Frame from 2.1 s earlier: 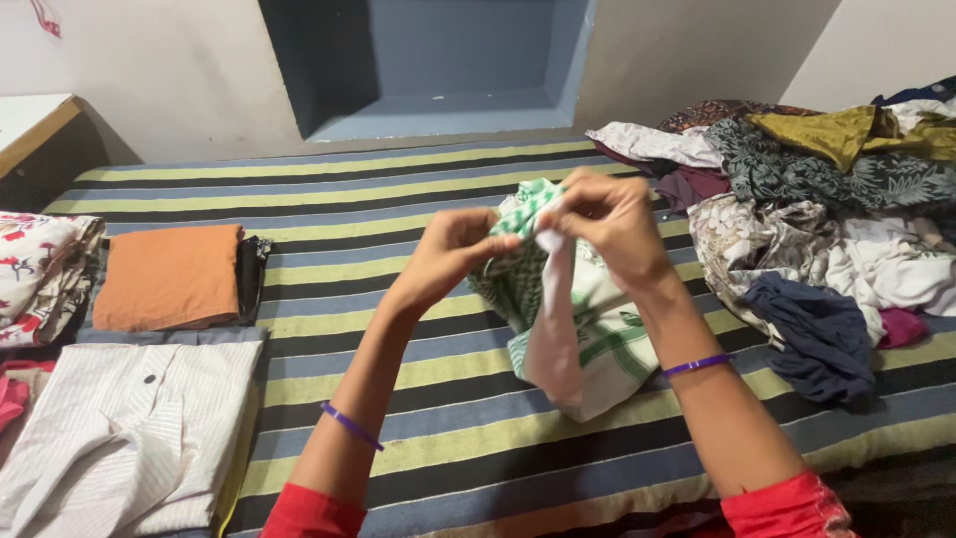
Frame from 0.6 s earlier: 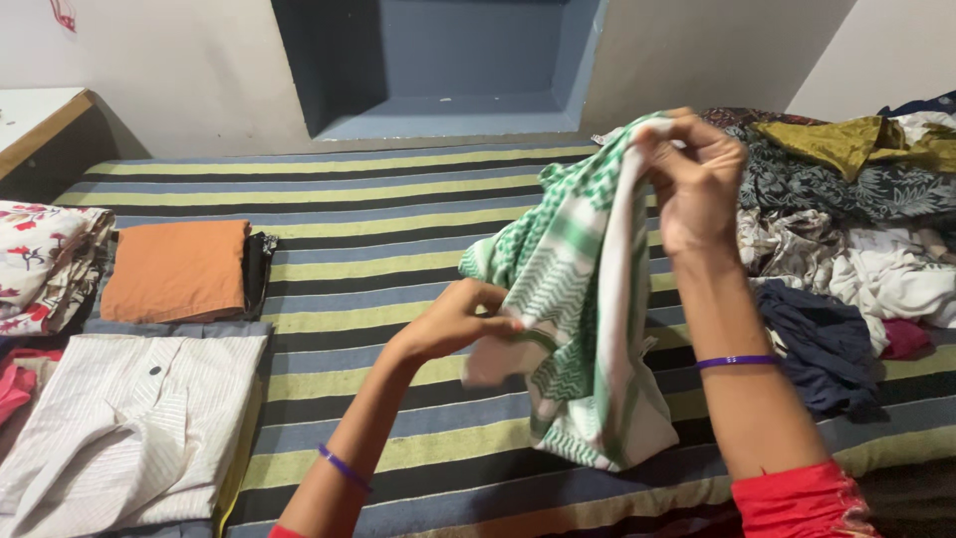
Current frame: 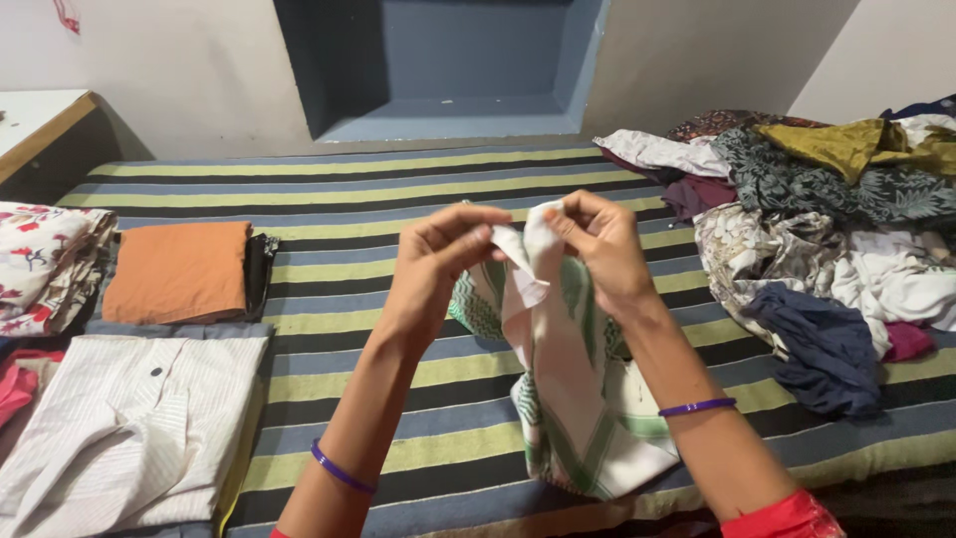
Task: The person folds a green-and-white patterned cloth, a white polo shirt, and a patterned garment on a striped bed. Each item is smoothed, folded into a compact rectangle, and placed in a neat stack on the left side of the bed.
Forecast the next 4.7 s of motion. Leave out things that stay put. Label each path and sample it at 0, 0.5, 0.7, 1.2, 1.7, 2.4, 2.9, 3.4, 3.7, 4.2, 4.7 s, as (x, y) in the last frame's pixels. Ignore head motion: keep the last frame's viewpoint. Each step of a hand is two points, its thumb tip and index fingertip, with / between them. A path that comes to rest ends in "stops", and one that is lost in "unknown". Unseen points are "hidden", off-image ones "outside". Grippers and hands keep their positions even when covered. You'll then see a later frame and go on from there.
green-and-white patterned cloth: (565, 351) (562, 369) (562, 370) (559, 376) (556, 382) (557, 380) (600, 240) (584, 257) (529, 248) (426, 131) (441, 243)
left hand: (494, 228)/(510, 212) (519, 258)/(507, 243) (527, 264)/(518, 250) (542, 269)/(539, 264) (529, 254)/(526, 248) (526, 248)/(517, 249) (491, 321)/(496, 308) (425, 381)/(439, 368) (306, 269)/(310, 266) outside/(84, 13) (131, 109)/(126, 124)
right hand: (546, 216)/(543, 219) (535, 233)/(529, 238) (543, 233)/(536, 235) (542, 238)/(537, 239) (539, 255)/(531, 256) (536, 262)/(528, 259) (668, 84)/(667, 59) outside (754, 59)/(751, 53) outside (725, 60)/(722, 55)

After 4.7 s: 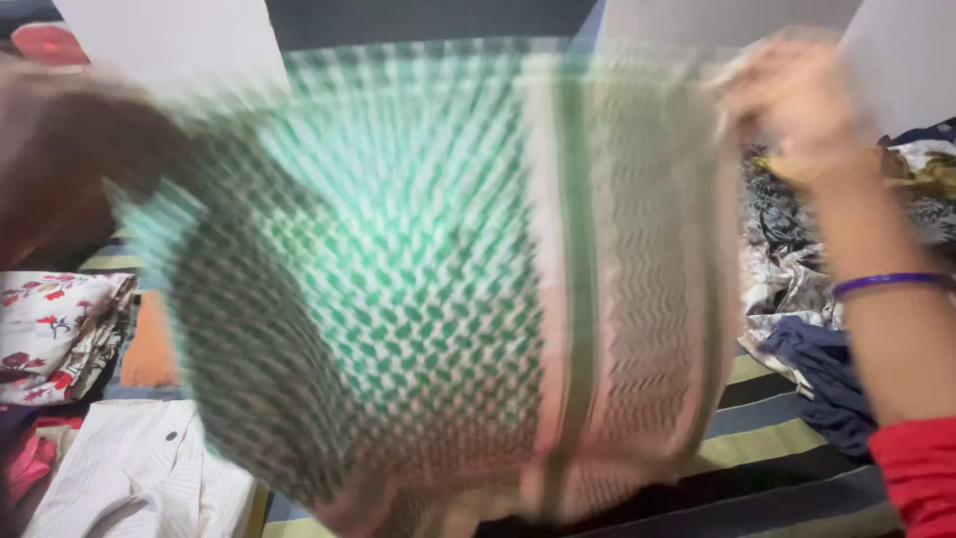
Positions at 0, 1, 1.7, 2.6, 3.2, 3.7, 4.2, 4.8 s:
green-and-white patterned cloth: (448, 284) (477, 304) (506, 360) (512, 358) (512, 358) (512, 360) (510, 366) (499, 358)
left hand: (163, 188)/(158, 201) (341, 433)/(347, 415) outside (519, 367)/(489, 333) (469, 313)/(464, 315) (405, 248)/(403, 240) (404, 263)/(402, 251) (370, 242)/(364, 227)
right hand: (700, 96)/(696, 92) (667, 350)/(665, 349) (710, 409)/(712, 407) (513, 341)/(527, 307) (498, 304)/(510, 276) stops

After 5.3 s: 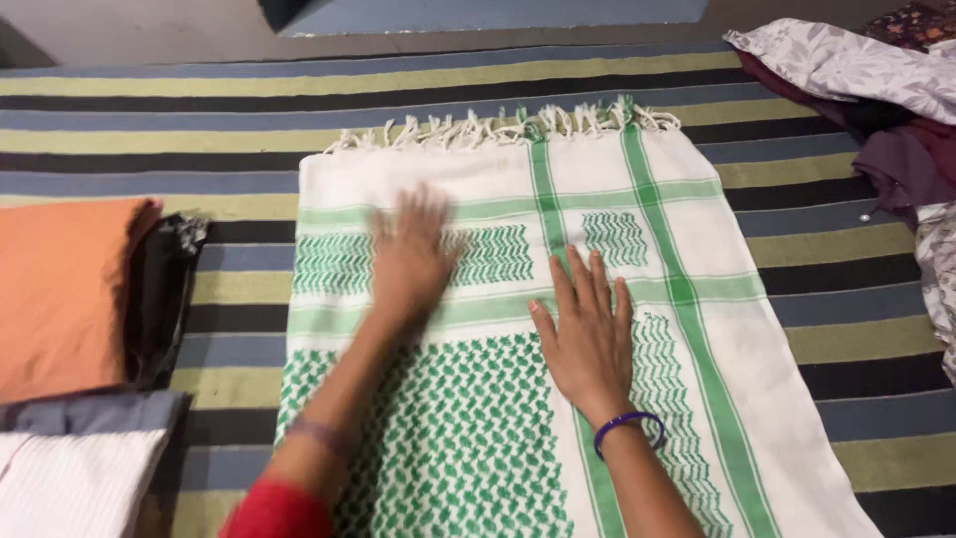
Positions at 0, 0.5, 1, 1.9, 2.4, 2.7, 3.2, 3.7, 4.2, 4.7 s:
green-and-white patterned cloth: (508, 336) (508, 336) (508, 336) (508, 336) (508, 336) (508, 336) (508, 336) (508, 336) (530, 401) (531, 340)
left hand: (464, 245)/(442, 200) (475, 266)/(433, 226) (451, 251)/(409, 216) (485, 388)/(451, 334) (529, 470)/(501, 405) (381, 537)/(323, 466) outside outside outside (297, 379)/(284, 377)
right hand: (535, 307)/(558, 260) (542, 305)/(565, 260) (507, 314)/(510, 267) (555, 395)/(573, 332) (551, 493)/(558, 425) (763, 505)/(815, 448) outside outside outside (795, 362)/(784, 360)

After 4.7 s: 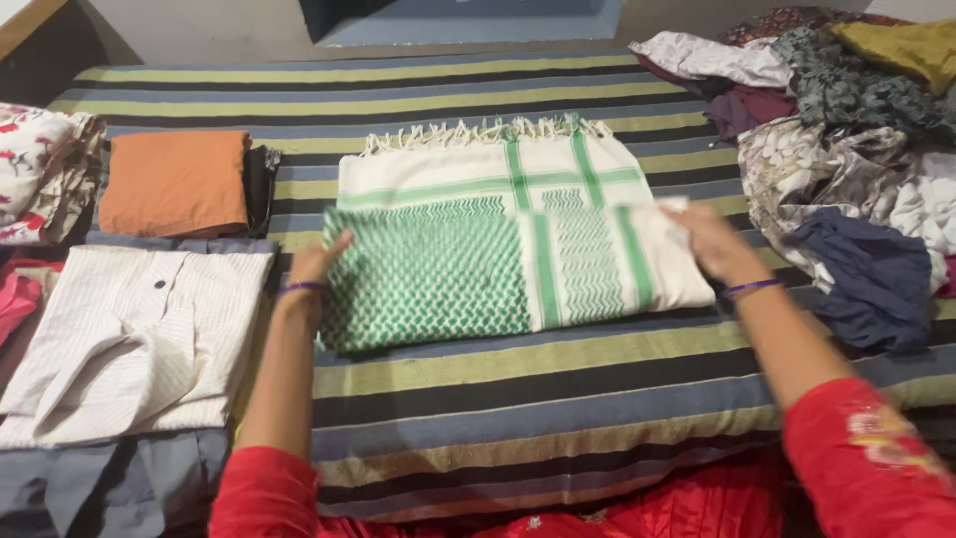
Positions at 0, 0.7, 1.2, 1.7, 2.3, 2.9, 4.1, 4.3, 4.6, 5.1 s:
green-and-white patterned cloth: (505, 239) (503, 242) (504, 233) (504, 233) (529, 330) (509, 289) (497, 276) (510, 274) stops
left hand: (351, 242)/(339, 250) (355, 266)/(335, 267) (474, 337)/(460, 281) (378, 309)/(381, 283) (320, 427)/(345, 423) (350, 286)/(347, 282) (323, 303)/(309, 299) (429, 277)/(422, 257) (460, 300)/(421, 260) (501, 260)/(484, 226)
right hand: (664, 217)/(661, 221) (652, 243)/(666, 243) (588, 286)/(602, 238) (631, 287)/(604, 258) (763, 374)/(728, 379) (656, 247)/(655, 241) (660, 246)/(681, 237) (571, 260)/(573, 244) (568, 288)/(590, 241) (508, 270)/(507, 232)

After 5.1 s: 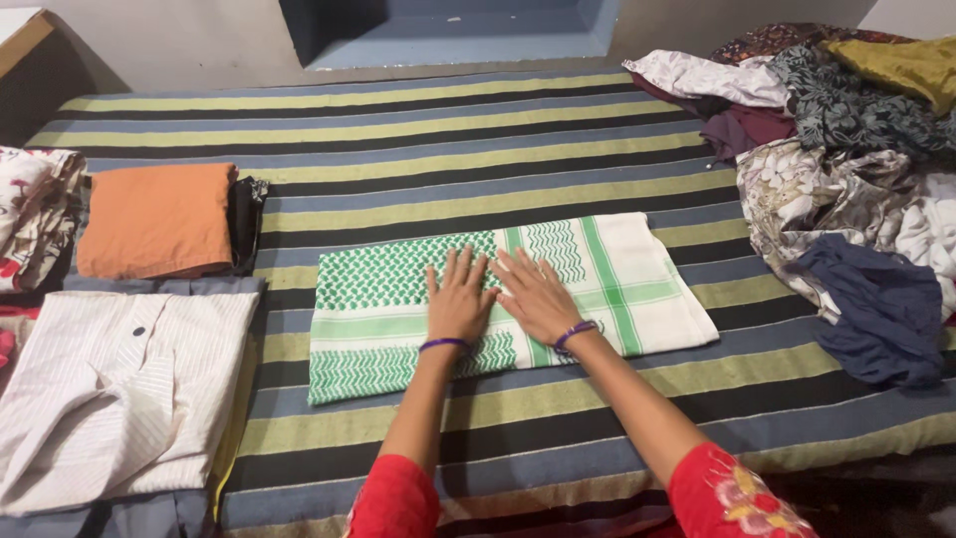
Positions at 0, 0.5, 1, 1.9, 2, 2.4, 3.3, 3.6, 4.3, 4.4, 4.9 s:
green-and-white patterned cloth: (502, 306) (502, 306) (502, 306) (518, 321) (511, 342) (507, 355) (509, 353) (513, 354) (606, 337) (598, 334) (622, 326)
left hand: (495, 288)/(477, 253) (402, 303)/(370, 266) (367, 400)/(367, 344) (293, 272)/(291, 271) (306, 296)/(293, 288) (490, 301)/(475, 273) (340, 350)/(308, 362) (339, 354)/(339, 356) (608, 293)/(583, 255) (577, 308)/(549, 268) (612, 349)/(574, 291)
right hand: (502, 297)/(501, 258) (604, 277)/(624, 242) (635, 366)/(632, 305) (721, 231)/(725, 214) (702, 243)/(702, 225) (509, 314)/(504, 292) (535, 274)/(556, 228) (462, 303)/(490, 259) (674, 279)/(657, 274) (646, 298)/(650, 268) (692, 310)/(690, 274)

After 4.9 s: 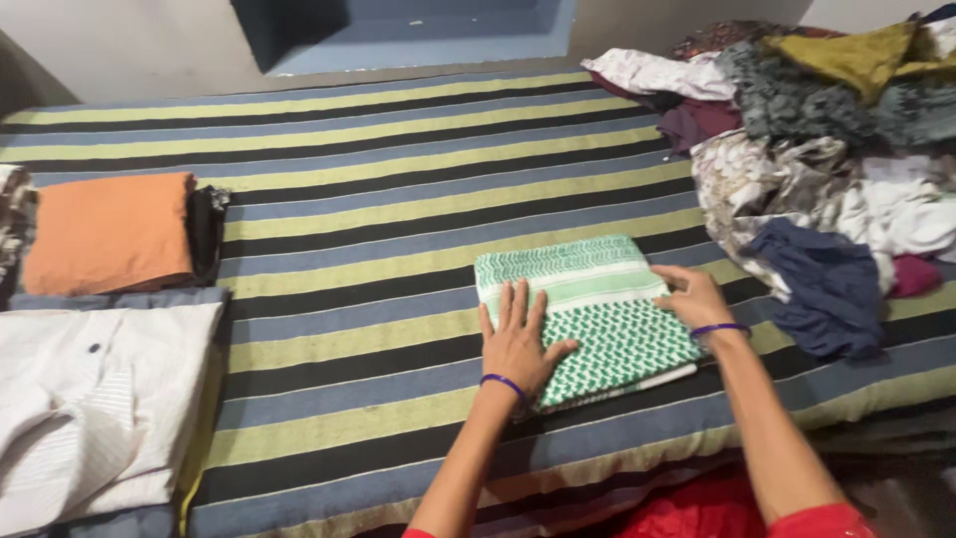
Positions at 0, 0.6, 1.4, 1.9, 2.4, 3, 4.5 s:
green-and-white patterned cloth: (586, 318) (579, 326) (588, 322) (592, 326) (592, 326) (583, 332) outside
left hand: (575, 340)/(536, 286) (555, 330)/(520, 284) (549, 335)/(518, 286) (519, 277)/(503, 251) (488, 262)/(482, 249) (537, 328)/(489, 288) outside
right hand: (650, 298)/(647, 264) (579, 296)/(593, 255) (656, 296)/(670, 293) (548, 303)/(551, 261) (560, 303)/(578, 255) (598, 297)/(621, 262) (23, 272)/outside

